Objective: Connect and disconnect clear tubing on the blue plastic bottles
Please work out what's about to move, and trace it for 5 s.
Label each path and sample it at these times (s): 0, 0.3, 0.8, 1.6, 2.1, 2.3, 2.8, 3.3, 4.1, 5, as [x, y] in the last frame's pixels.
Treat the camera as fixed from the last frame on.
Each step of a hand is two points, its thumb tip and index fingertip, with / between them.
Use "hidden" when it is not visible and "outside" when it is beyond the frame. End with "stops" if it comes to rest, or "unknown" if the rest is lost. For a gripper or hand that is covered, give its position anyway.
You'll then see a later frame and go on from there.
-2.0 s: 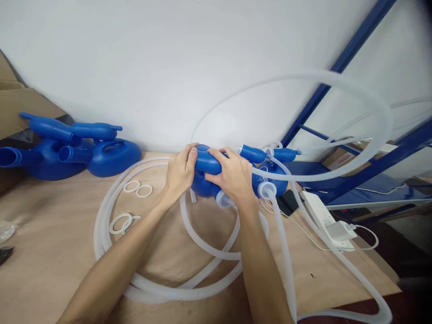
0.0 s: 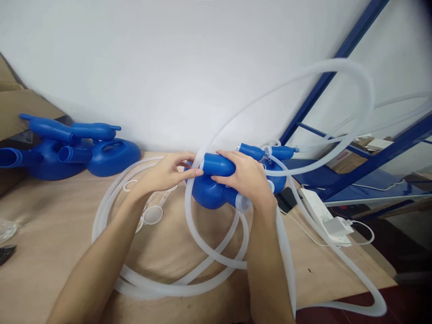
blue plastic bottle: [212, 184] [212, 188] [212, 185] [209, 189] [199, 184] [195, 186] [186, 184] [186, 184] [181, 183] [178, 180]
clear corrugated tube with connector cap: [203, 246] [197, 242] [191, 243] [201, 244] [200, 240] [194, 243] [183, 245] [183, 243] [180, 249] [173, 258]
left hand: [206, 172]/[204, 169] [210, 175]/[203, 176] [179, 187]/[163, 189] [207, 184]/[204, 158] [198, 172]/[193, 155] [195, 174]/[189, 149] [185, 172]/[181, 147] [184, 169]/[177, 147] [181, 167]/[173, 143] [178, 162]/[166, 147]
right hand: [214, 174]/[216, 151] [215, 176]/[212, 155] [217, 176]/[218, 153] [208, 179]/[210, 152] [227, 167]/[223, 153] [220, 165]/[216, 156] [215, 163]/[209, 159] [214, 167]/[208, 162] [211, 170]/[205, 155] [210, 158]/[204, 148]

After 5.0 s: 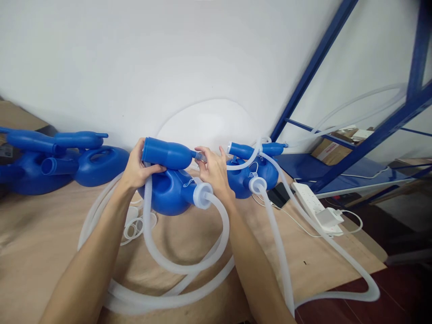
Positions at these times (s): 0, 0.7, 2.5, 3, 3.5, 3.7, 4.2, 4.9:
blue plastic bottle: [169, 184] [170, 193] hidden [170, 181] [165, 201] [170, 206] [171, 201] [176, 203]
clear corrugated tube with connector cap: [166, 265] [176, 304] [197, 254] [204, 289] [113, 273] [116, 277] [203, 218] [156, 291]
white plastic ring: hidden hidden hidden hidden hidden hidden [196, 197] [205, 216]
left hand: [167, 166]/[154, 151] [169, 170]/[167, 149] unknown
right hand: [200, 160]/[193, 150] [192, 163]/[190, 146] [206, 183]/[193, 158] [190, 186]/[197, 137] [174, 216]/[178, 182] [173, 210]/[184, 178] [210, 160]/[199, 146] [189, 194]/[186, 195]

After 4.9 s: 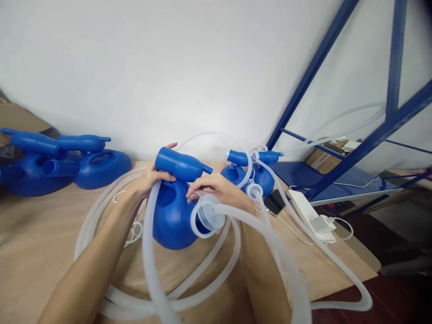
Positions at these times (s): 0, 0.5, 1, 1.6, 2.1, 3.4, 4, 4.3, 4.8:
blue plastic bottle: [175, 207] [179, 197] [161, 198] [157, 197] [161, 190] [160, 183] stops
clear corrugated tube with connector cap: [155, 293] [186, 295] [159, 284] [163, 287] [167, 287] [184, 279] [186, 275] stops
white plastic ring: [203, 221] [207, 189] [156, 183] [169, 185] [188, 191] [195, 179] [194, 178] [195, 180] [195, 184]
left hand: [177, 177]/[176, 144] [174, 168]/[168, 141] [151, 162]/[149, 136] [155, 165]/[152, 140] [160, 164]/[152, 135] [160, 162]/[146, 130] [157, 162]/[145, 134] [156, 161]/[144, 131] [159, 164]/[151, 133]
right hand: [190, 198]/[186, 199] [228, 168]/[223, 145] [223, 189]/[206, 184] [165, 202]/[171, 192] [178, 196]/[184, 194] [194, 169]/[195, 169] [191, 170]/[193, 169] [193, 177]/[192, 174] [193, 185]/[188, 179]

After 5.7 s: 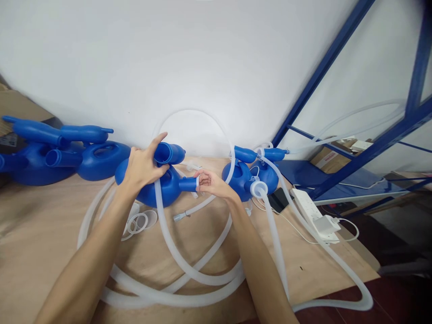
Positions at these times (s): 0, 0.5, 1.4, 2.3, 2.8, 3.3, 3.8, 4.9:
clear corrugated tube with connector cap: [189, 271] [189, 272] [189, 271] [189, 269] [189, 270] [190, 266] [190, 266] [193, 262]
white plastic ring: [198, 184] [200, 186] [201, 190] stops
left hand: [167, 162]/[164, 133] [171, 164]/[170, 136] [175, 167]/[178, 140] [175, 168]/[179, 140] [176, 169]/[181, 141] [175, 168]/[179, 140] [174, 166]/[176, 139] [171, 165]/[172, 138]
right hand: [196, 191]/[194, 178] [198, 193]/[198, 181] [199, 198]/[195, 180] [198, 193]/[196, 186] [196, 194]/[195, 188] unknown

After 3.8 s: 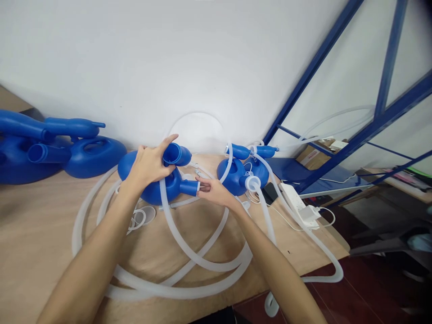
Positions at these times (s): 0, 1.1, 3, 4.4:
blue plastic bottle: [159, 184] [158, 185] [161, 182] [170, 182]
clear corrugated tube with connector cap: [192, 257] [194, 252] [178, 266] [179, 273]
white plastic ring: [198, 189] [197, 188] hidden [172, 217]
left hand: [173, 162]/[174, 135] [170, 161]/[170, 134] [159, 151]/[150, 116] [169, 157]/[162, 129]
right hand: [194, 194]/[191, 176] [197, 195]/[195, 174] [182, 192]/[181, 187] [177, 225]/[189, 171]

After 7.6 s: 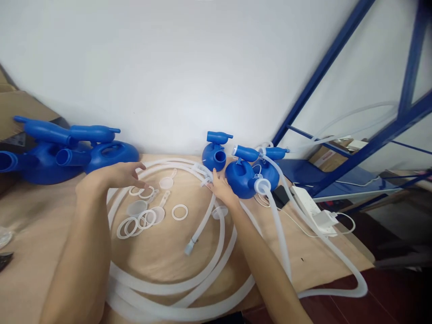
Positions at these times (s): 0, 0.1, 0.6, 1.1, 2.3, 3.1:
blue plastic bottle: [241, 176] [241, 176] [241, 176] [247, 171] [210, 184] [212, 181]
clear corrugated tube with connector cap: [283, 245] [283, 245] [287, 271] [292, 306] [288, 238] [292, 235]
translucent plastic cap: [235, 150] [235, 150] [235, 150] [233, 142] [187, 155] [171, 169]
left hand: [149, 185]/[145, 170] [159, 187]/[155, 169] [183, 194]/[180, 177] [196, 184]/[192, 160] [194, 158]/[191, 146] [175, 165]/[171, 169]
right hand: [209, 183]/[212, 170] [214, 182]/[210, 169] [251, 183]/[256, 173] [269, 187]/[271, 174] [192, 169]/[197, 145] [194, 162]/[202, 142]

